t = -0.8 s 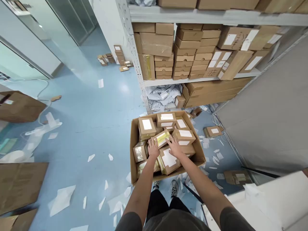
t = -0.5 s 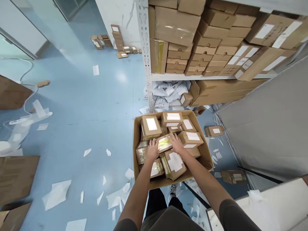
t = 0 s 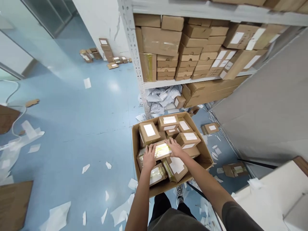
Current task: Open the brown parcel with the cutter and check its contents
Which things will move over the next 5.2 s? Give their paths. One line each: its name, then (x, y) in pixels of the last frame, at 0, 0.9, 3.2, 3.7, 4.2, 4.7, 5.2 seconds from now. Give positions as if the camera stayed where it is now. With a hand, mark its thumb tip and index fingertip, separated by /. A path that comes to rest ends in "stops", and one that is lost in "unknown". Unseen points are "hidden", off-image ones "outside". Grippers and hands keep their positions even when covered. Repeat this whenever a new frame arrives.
small brown parcel with yellow tape: (162, 150) outside outside outside outside outside outside
left hand: (153, 159)/(156, 144) outside outside outside outside unknown
right hand: (173, 156)/(164, 140) outside outside outside unknown

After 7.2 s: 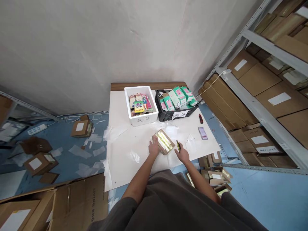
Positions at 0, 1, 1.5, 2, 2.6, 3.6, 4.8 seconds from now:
small brown parcel with yellow tape: (164, 141) (162, 146) (162, 144) (162, 144) (162, 144) (163, 144) (155, 149)
black and yellow utility knife: (179, 146) (176, 139) (179, 147) (183, 148) (177, 144) (177, 146) (179, 151)
left hand: (163, 149)/(158, 138) (168, 154)/(168, 146) (167, 154)/(168, 146) (167, 154)/(168, 146) (167, 155)/(168, 145) (168, 156)/(168, 144) (162, 158)/(160, 145)
right hand: (175, 150)/(178, 144) (175, 142)/(174, 139) (179, 148)/(177, 149) (181, 149)/(182, 150) (176, 144)/(179, 146) (176, 146)/(179, 148) (178, 149)/(177, 150)

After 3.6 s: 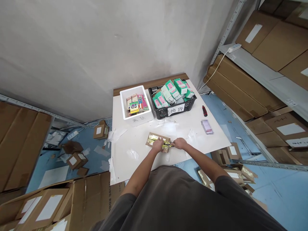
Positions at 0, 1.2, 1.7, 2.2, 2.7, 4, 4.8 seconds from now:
small brown parcel with yellow tape: (158, 142) (151, 147) (151, 146) (151, 145) stops
black and yellow utility knife: (172, 144) (171, 149) (171, 148) (166, 144) (167, 145) (167, 143) (172, 144)
left hand: (163, 154)/(165, 142) (157, 156)/(156, 143) (157, 154)/(158, 145) (157, 155)/(158, 147) stops
right hand: (171, 144)/(176, 146) (170, 147)/(171, 148) (170, 146)/(172, 147) (165, 144)/(168, 145) (164, 145)/(170, 146) (164, 144)/(170, 144) (171, 145)/(177, 142)

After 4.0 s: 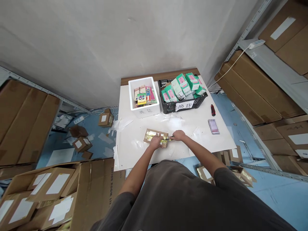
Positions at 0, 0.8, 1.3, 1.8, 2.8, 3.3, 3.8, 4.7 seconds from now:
small brown parcel with yellow tape: (156, 138) (158, 138) (157, 138) (156, 140) (157, 139) (157, 140) (168, 138) (157, 139)
black and yellow utility knife: (171, 137) (177, 139) (173, 137) (173, 136) (171, 141) (179, 140) (178, 139) (175, 139)
left hand: (161, 149)/(162, 141) (162, 149)/(164, 142) (162, 149)/(163, 142) (163, 142)/(161, 133) (161, 136)/(160, 132) (162, 138)/(160, 132) (162, 143)/(162, 135) (162, 148)/(164, 140)
right hand: (168, 139)/(174, 140) (175, 140)/(181, 138) (166, 138)/(170, 140) (168, 137)/(172, 138) (172, 144)/(171, 139) (178, 140)/(180, 138) unknown

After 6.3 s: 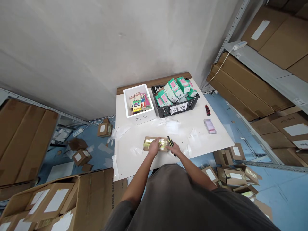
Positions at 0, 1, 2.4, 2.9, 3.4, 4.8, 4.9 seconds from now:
small brown parcel with yellow tape: (156, 144) (157, 143) (162, 144) (160, 143) (161, 139) stops
black and yellow utility knife: (171, 144) (176, 147) (174, 145) (174, 145) (172, 146) (162, 133) (162, 133)
left hand: (162, 146)/(160, 137) (161, 141)/(159, 135) (163, 148)/(156, 140) (156, 148)/(155, 146) (156, 145)/(153, 143) (165, 148)/(159, 132) (164, 148)/(158, 132)
right hand: (166, 146)/(171, 146) (175, 148)/(174, 144) (169, 141)/(169, 142) (170, 142)/(170, 140) (171, 141)/(168, 139) (163, 137)/(161, 130) (162, 138)/(161, 130)

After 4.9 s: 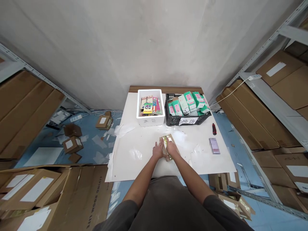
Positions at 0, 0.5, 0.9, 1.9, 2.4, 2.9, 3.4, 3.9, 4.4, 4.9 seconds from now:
small brown parcel with yellow tape: (168, 146) (168, 146) (170, 146) (159, 148) stops
black and yellow utility knife: (167, 142) (168, 144) (174, 158) (172, 144) (176, 160) (173, 152) (171, 160) (174, 159) (176, 159) (172, 156)
left hand: (167, 158)/(164, 140) (167, 158)/(164, 140) (167, 158)/(164, 140) (163, 160)/(166, 152) (162, 161)/(165, 152) (162, 161)/(164, 152) (162, 161)/(164, 152) (162, 161)/(164, 152) (164, 154)/(163, 139) (163, 151)/(163, 142)
right hand: (167, 146)/(167, 138) (165, 155)/(167, 144) (175, 166)/(173, 158) (166, 150)/(172, 141) (175, 156)/(173, 153) (174, 150)/(176, 147) (172, 159)/(172, 157) (174, 158)/(173, 157) (179, 159)/(177, 155) (172, 160)/(171, 154)

